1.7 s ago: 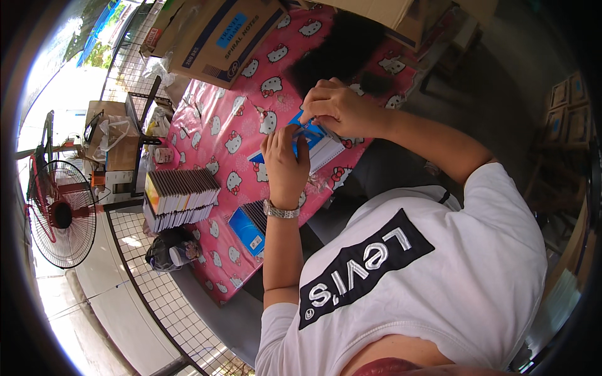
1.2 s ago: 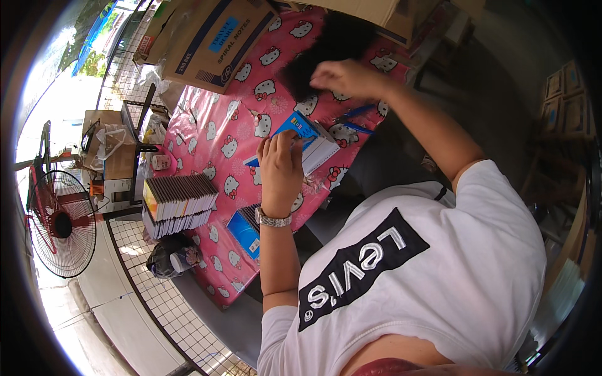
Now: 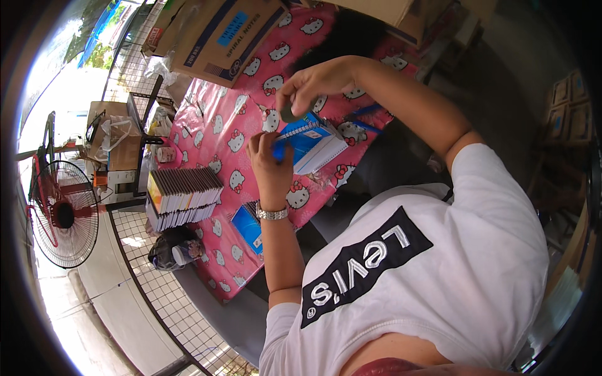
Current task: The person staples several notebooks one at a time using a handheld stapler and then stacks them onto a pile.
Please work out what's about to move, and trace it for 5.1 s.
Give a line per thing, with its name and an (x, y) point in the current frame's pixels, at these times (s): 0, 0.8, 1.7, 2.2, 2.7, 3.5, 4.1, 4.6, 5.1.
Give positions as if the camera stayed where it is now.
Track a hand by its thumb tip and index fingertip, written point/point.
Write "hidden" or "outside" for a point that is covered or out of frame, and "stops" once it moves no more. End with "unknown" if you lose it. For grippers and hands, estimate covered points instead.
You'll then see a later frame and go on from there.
blue spiral notebook: (297, 134) (298, 134) (283, 113) (274, 117) (245, 232) stops
blue spiral notebook: (307, 146) (307, 146) (307, 146) (307, 146) (307, 146) (300, 136) (303, 131) (301, 136) (300, 136)
blue-handled pliers: (362, 118) (362, 118) (361, 121) (295, 146) (364, 121) stops
small dark rubber pad: (290, 111) (273, 115) (377, 79) stops
left hand: (287, 143)/(278, 133) (282, 140)/(274, 133) (270, 137)/(268, 132) (273, 147)/(264, 136) (243, 250)/(240, 252) (291, 133)/(290, 118) (290, 138)/(285, 123) stops
right hand: (301, 119)/(289, 122) (282, 108)/(268, 116) (362, 129)/(358, 108) (311, 156)/(296, 137) (341, 102)/(338, 90) (314, 45)/(317, 44) (322, 118)/(312, 112) (320, 132)/(310, 119) (317, 130)/(313, 115)

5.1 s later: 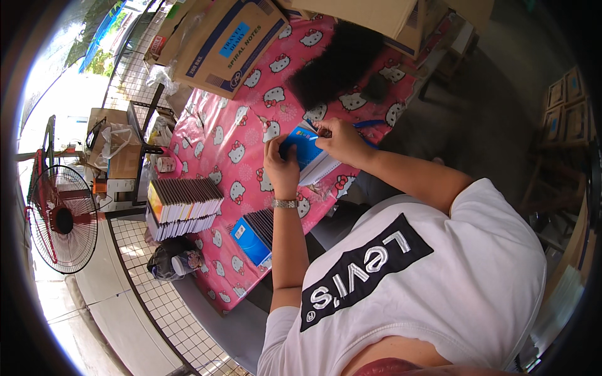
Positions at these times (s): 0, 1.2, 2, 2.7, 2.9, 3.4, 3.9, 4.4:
blue spiral notebook: (302, 148) (297, 145) (289, 148) (289, 150) (290, 154) (290, 154) (298, 153) (296, 152)
small dark rubber pad: (375, 87) (375, 87) (375, 87) (375, 87) (375, 87) (363, 94) (315, 127) (299, 126)
black spiral coil: (320, 133) hidden (305, 129) (302, 132) (303, 134) (305, 138) (307, 141) (297, 141)
left hand: (292, 147)/(286, 137) (310, 152)/(294, 143) (297, 140)/(295, 134) (299, 140)/(296, 131) (303, 144)/(299, 132) (297, 153)/(288, 143) (303, 151)/(289, 142) (283, 155)/(273, 145)
right hand: (318, 141)/(313, 127) (297, 118)/(295, 119) (318, 124)/(300, 122) (313, 132)/(302, 126) (309, 128)/(306, 123) (363, 110)/(359, 96) (323, 125)/(319, 128) (308, 123)/(293, 127)

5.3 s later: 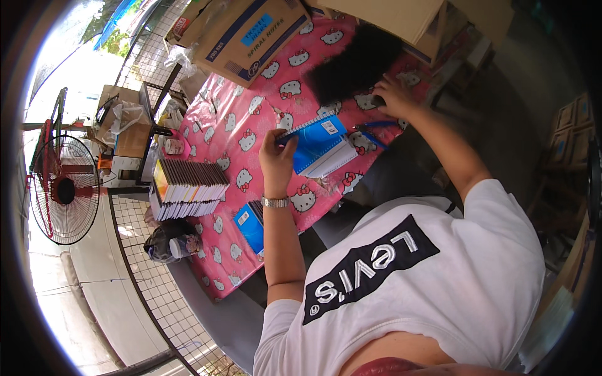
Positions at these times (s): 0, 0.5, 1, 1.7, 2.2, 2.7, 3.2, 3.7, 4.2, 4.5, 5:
blue spiral notebook: (313, 136) (287, 118) (277, 128) (251, 236) (251, 226) stops
blue spiral notebook: (316, 154) (316, 154) (316, 154) (316, 154) (316, 154) (316, 139) (313, 138) (309, 143) (309, 141) stops
blue-handled pliers: (373, 131) (348, 123) (306, 156) (369, 132) stops
black spiral coil: (309, 124) (289, 112) (282, 121) hidden hidden hidden hidden hidden hidden hidden hidden
black spiral coil: hidden hidden hidden hidden hidden (322, 91) (318, 108) (318, 112) (319, 117) (319, 120) (320, 124)
left hand: (295, 136)/(289, 133) (283, 138)/(277, 132) (269, 157)/(266, 151) (237, 215)/(236, 206) (254, 232)/(243, 221) (304, 139)/(303, 128) (300, 137)/(299, 125) (299, 134)/(292, 120) (304, 139)/(305, 126) (312, 134)/(313, 122) (315, 132)/(313, 124)
right hand: (377, 106)/(373, 89) (351, 141)/(348, 111) (324, 158)/(310, 149) (329, 79)/(334, 71) (335, 71)/(336, 67) (326, 86)/(318, 81) (326, 118)/(310, 108) (317, 125)/(306, 123) (321, 147)/(317, 122) (328, 119)/(320, 114) (331, 125)/(321, 119)

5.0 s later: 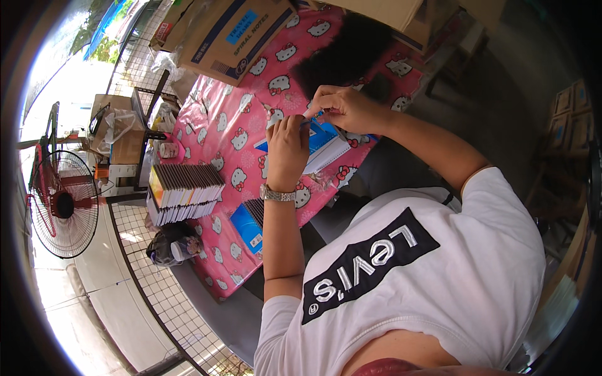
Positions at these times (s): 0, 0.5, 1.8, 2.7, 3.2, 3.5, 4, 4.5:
blue spiral notebook: (295, 137) (295, 144) (303, 136) (303, 133) (285, 114) (286, 112) (279, 118) (263, 134)
blue-handled pliers: (362, 123) (362, 123) (362, 123) (362, 123) (362, 121) (303, 137) (298, 144) (316, 142)
small dark rubber pad: (377, 88) (377, 88) (305, 115) (300, 98) (382, 82) stops
black spiral coil: (309, 119) hidden (307, 126) (296, 125) (283, 108) (283, 107) (276, 110) hidden
left hand: (304, 127)/(302, 119) (304, 133)/(301, 124) (311, 133)/(294, 123) (283, 137)/(277, 132) (272, 137)/(267, 130) (276, 136)/(269, 128) (274, 145)/(265, 137) (258, 166)/(250, 160)
right hand: (320, 119)/(309, 114) (325, 105)/(321, 101) (312, 102)/(300, 109) (307, 102)/(308, 99) (364, 129)/(361, 107) (323, 151)/(308, 118) (315, 160)/(296, 134) (317, 146)/(304, 135)

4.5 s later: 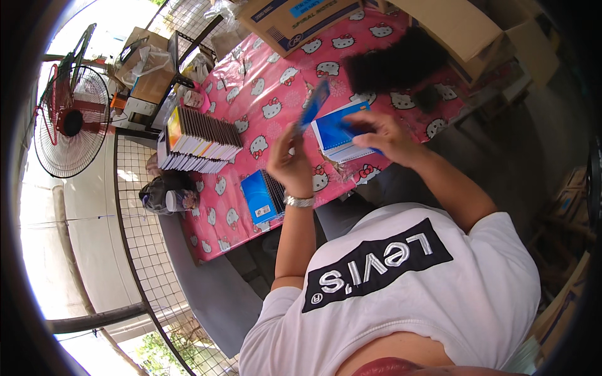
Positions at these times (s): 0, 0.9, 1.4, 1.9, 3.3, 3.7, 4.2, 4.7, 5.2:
blue spiral notebook: (312, 106) (254, 193) stops
blue spiral notebook: (338, 127) (338, 127) (363, 117) (360, 117) (346, 118) (349, 120) (355, 121) (346, 127) (351, 125)
blue-handled pliers: (359, 132) (405, 128) stops
small dark rubber pad: (426, 99) (426, 99) (426, 99) (426, 99) (426, 99) (426, 99) (426, 99) (419, 98) (365, 106)
black spiral coil: hidden hidden hidden (397, 94) hidden (364, 108) (364, 112) (363, 116) (363, 120)
left hand: (293, 137)/(288, 127) (288, 173)/(279, 167) (355, 138)/(357, 126) (353, 137)/(356, 125) (345, 114)/(347, 103) (353, 116)/(355, 105) (358, 124)/(359, 111) (356, 125)/(360, 116) (354, 124)/(345, 113)
right hand: (360, 135)/(349, 121) (404, 59)/(404, 55) (406, 49)/(400, 40) (402, 96)/(393, 86) (371, 105)/(364, 96) (375, 110)/(366, 103) (372, 122)/(367, 104) (412, 107)/(419, 94) (370, 108)/(360, 104)

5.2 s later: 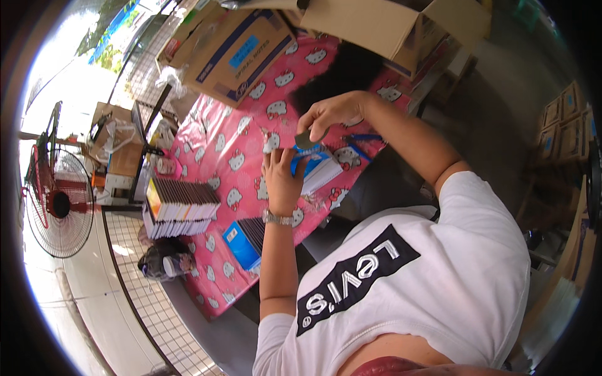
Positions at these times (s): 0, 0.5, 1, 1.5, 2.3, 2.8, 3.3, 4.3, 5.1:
blue spiral notebook: (301, 160) (299, 160) (299, 159) (294, 148) (297, 148) (247, 176) (235, 243) stops
blue spiral notebook: hidden hidden (289, 174) (289, 174) (289, 174) (289, 174) (289, 174) (304, 152) (298, 157)
blue-handled pliers: (359, 144) (359, 144) (359, 144) (359, 144) (298, 173) (330, 148) (360, 137) stops
small dark rubber pad: (305, 139) (300, 134) (289, 141) (374, 102) (381, 102) stops
black spiral coil: (312, 150) (311, 148) (303, 150) (289, 136) (292, 140) hidden hidden hidden hidden
black spiral coil: hidden hidden hidden hidden hidden hidden hidden (339, 91) (327, 157)
left hand: (305, 158)/(294, 150) (301, 157)/(288, 149) (283, 162)/(277, 156) (276, 160)/(274, 156) (281, 164)/(279, 158) (240, 187)/(234, 178) (236, 240)/(221, 227) (309, 172)/(308, 161) (305, 166)/(304, 156)
right hand: (312, 139)/(305, 137) (313, 142)/(304, 138) (294, 140)/(291, 143) (366, 110)/(369, 88) (312, 183)/(295, 161) (326, 159)/(316, 138) (336, 91)/(335, 81) (341, 92)/(328, 82) (334, 163)/(328, 153)

